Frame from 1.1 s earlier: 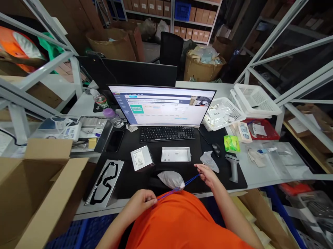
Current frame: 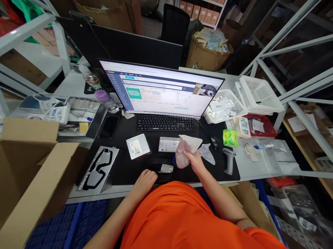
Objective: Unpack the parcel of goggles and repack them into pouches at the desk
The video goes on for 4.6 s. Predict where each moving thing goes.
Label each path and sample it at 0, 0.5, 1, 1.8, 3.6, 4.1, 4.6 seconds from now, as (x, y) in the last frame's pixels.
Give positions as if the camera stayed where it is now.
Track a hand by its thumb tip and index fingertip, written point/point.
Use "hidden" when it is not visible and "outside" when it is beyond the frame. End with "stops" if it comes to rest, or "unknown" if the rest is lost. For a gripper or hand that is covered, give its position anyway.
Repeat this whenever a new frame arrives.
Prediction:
goggles in translucent bag: (185, 151) (153, 172) (154, 177) (158, 172) hidden hidden hidden
black zippered goggle case: (160, 170) (147, 171) (144, 178) (149, 184) hidden hidden hidden
left hand: (152, 179)/(156, 180) (151, 185)/(157, 183) (147, 185)/(149, 175) (149, 184)/(153, 170) (157, 195)/(169, 170) unknown
right hand: (183, 151)/(182, 147) (160, 172)/(158, 170) (160, 181)/(152, 173) (166, 185)/(157, 178) (166, 150)/(164, 155) (194, 238)/(188, 238) (204, 190)/(199, 193)

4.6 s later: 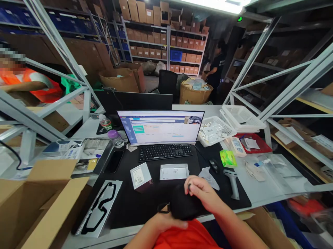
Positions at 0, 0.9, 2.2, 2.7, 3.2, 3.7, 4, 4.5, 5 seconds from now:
black zippered goggle case: (186, 202) (181, 200) (175, 188) (174, 192) (186, 194) (191, 192) (194, 196) (189, 191) (182, 177)
left hand: (183, 230)/(188, 203) (170, 209)/(176, 203) (174, 207)/(168, 175) (170, 209)/(169, 179) (185, 205)/(181, 176) (188, 204)/(187, 177) (186, 212)/(186, 177) (177, 205)/(189, 179) (171, 193)/(160, 174)
right hand: (190, 188)/(191, 198) (158, 244)/(164, 241) (196, 180)/(187, 182) (189, 177)/(186, 186) (201, 159)/(196, 168) (206, 158)/(201, 168) (199, 152)/(198, 163) (201, 190)/(197, 172) (193, 172)/(197, 163)

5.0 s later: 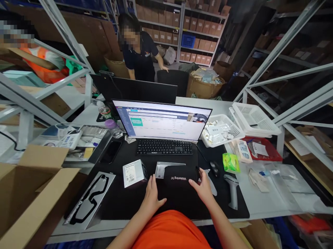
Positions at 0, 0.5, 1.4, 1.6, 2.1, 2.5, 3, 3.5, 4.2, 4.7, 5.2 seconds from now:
black zippered goggle case: (178, 181) (170, 171) (168, 172) (166, 172) (176, 184) (181, 189) (176, 190) (172, 197) (174, 198) hidden hidden
silver inner box tray: (166, 169) (166, 169) (166, 179) (163, 181) (166, 190) (172, 193) (169, 194) (168, 200) (174, 203) hidden hidden
box sleeve with goggle print: (135, 174) (135, 174) (135, 174) (127, 177) (138, 200) (138, 199) (135, 198) (140, 203) (140, 203) (144, 204) (150, 194)
left hand: (164, 196)/(154, 174) (166, 190)/(155, 172) (147, 175)/(135, 165) (131, 180)/(117, 170) (115, 211)/(114, 199) (116, 208)/(119, 197) (115, 207)/(118, 194) (121, 208)/(123, 193) (123, 210)/(124, 193) (132, 208)/(131, 199) (135, 202)/(138, 191)
right hand: (190, 179)/(196, 168) (178, 173)/(182, 171) (176, 178)/(177, 161) (177, 183)/(171, 163) (183, 197)/(177, 174) (187, 204)/(180, 186) (184, 203)/(176, 186) (184, 207)/(171, 193) (176, 215)/(165, 211) unknown

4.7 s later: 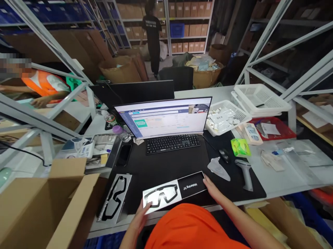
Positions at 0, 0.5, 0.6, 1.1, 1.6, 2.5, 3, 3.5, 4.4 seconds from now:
box sleeve with goggle print: (162, 196) (165, 187) (167, 188) (157, 169) (151, 167) (142, 164) stops
box sleeve with goggle print: (114, 198) (114, 198) (114, 198) (116, 192) (125, 218) (167, 190) (174, 190) (163, 189) (166, 195)
silver inner box tray: hidden hidden hidden hidden (131, 200) (178, 183) (191, 185) (190, 186) (189, 187)
black zippered goggle case: hidden hidden hidden hidden hidden hidden (191, 183) (188, 177) hidden
left hand: (151, 200)/(150, 193) (153, 195)/(154, 186) (150, 199)/(153, 187) (117, 204)/(97, 198) (112, 243)/(102, 223) (156, 201)/(158, 180) (160, 199)/(163, 182) (151, 201)/(156, 177) (143, 196)/(150, 197)

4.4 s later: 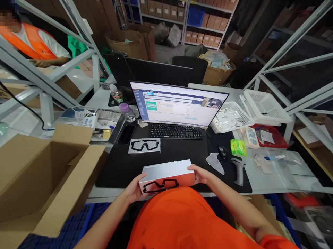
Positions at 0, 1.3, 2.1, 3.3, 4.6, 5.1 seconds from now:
box sleeve with goggle print: (166, 177) (143, 180) (141, 172) (137, 167) stops
silver inner box tray: (192, 172) hidden (188, 176) (182, 179) (182, 176) (182, 153)
black zippered goggle case: hidden hidden (193, 154) (193, 154) (188, 156) (207, 152)
white paper leaflets: hidden hidden (185, 161) (179, 166) (183, 175) hidden
left hand: (149, 174)/(154, 176) (134, 173)/(132, 172) (143, 181)/(133, 157) (167, 182)/(167, 185) (167, 181)/(168, 185) (175, 160)/(175, 164)

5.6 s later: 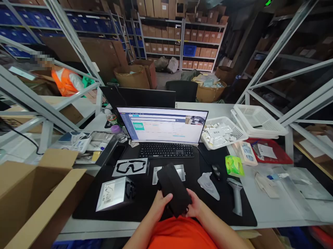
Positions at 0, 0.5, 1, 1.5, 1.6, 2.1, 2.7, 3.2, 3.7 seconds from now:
black zippered goggle case: (174, 189) (173, 186) (175, 189) (179, 188) (182, 193) (195, 194) (176, 195) (165, 199) (168, 200)
left hand: (169, 190)/(171, 182) (176, 199)/(158, 178) (177, 183)/(171, 176) (184, 183)/(178, 176) (187, 184)/(182, 177) (193, 213)/(187, 180) (177, 204)/(176, 193) (169, 208)/(169, 206) (173, 200)/(172, 203)
right hand: (185, 185)/(174, 203) (180, 208)/(178, 214) (187, 196)/(191, 207) (190, 192)/(192, 203) (190, 191)/(192, 201) (190, 160)/(194, 171) (182, 197)/(182, 181) (177, 183)/(176, 182) (188, 182)/(187, 179)

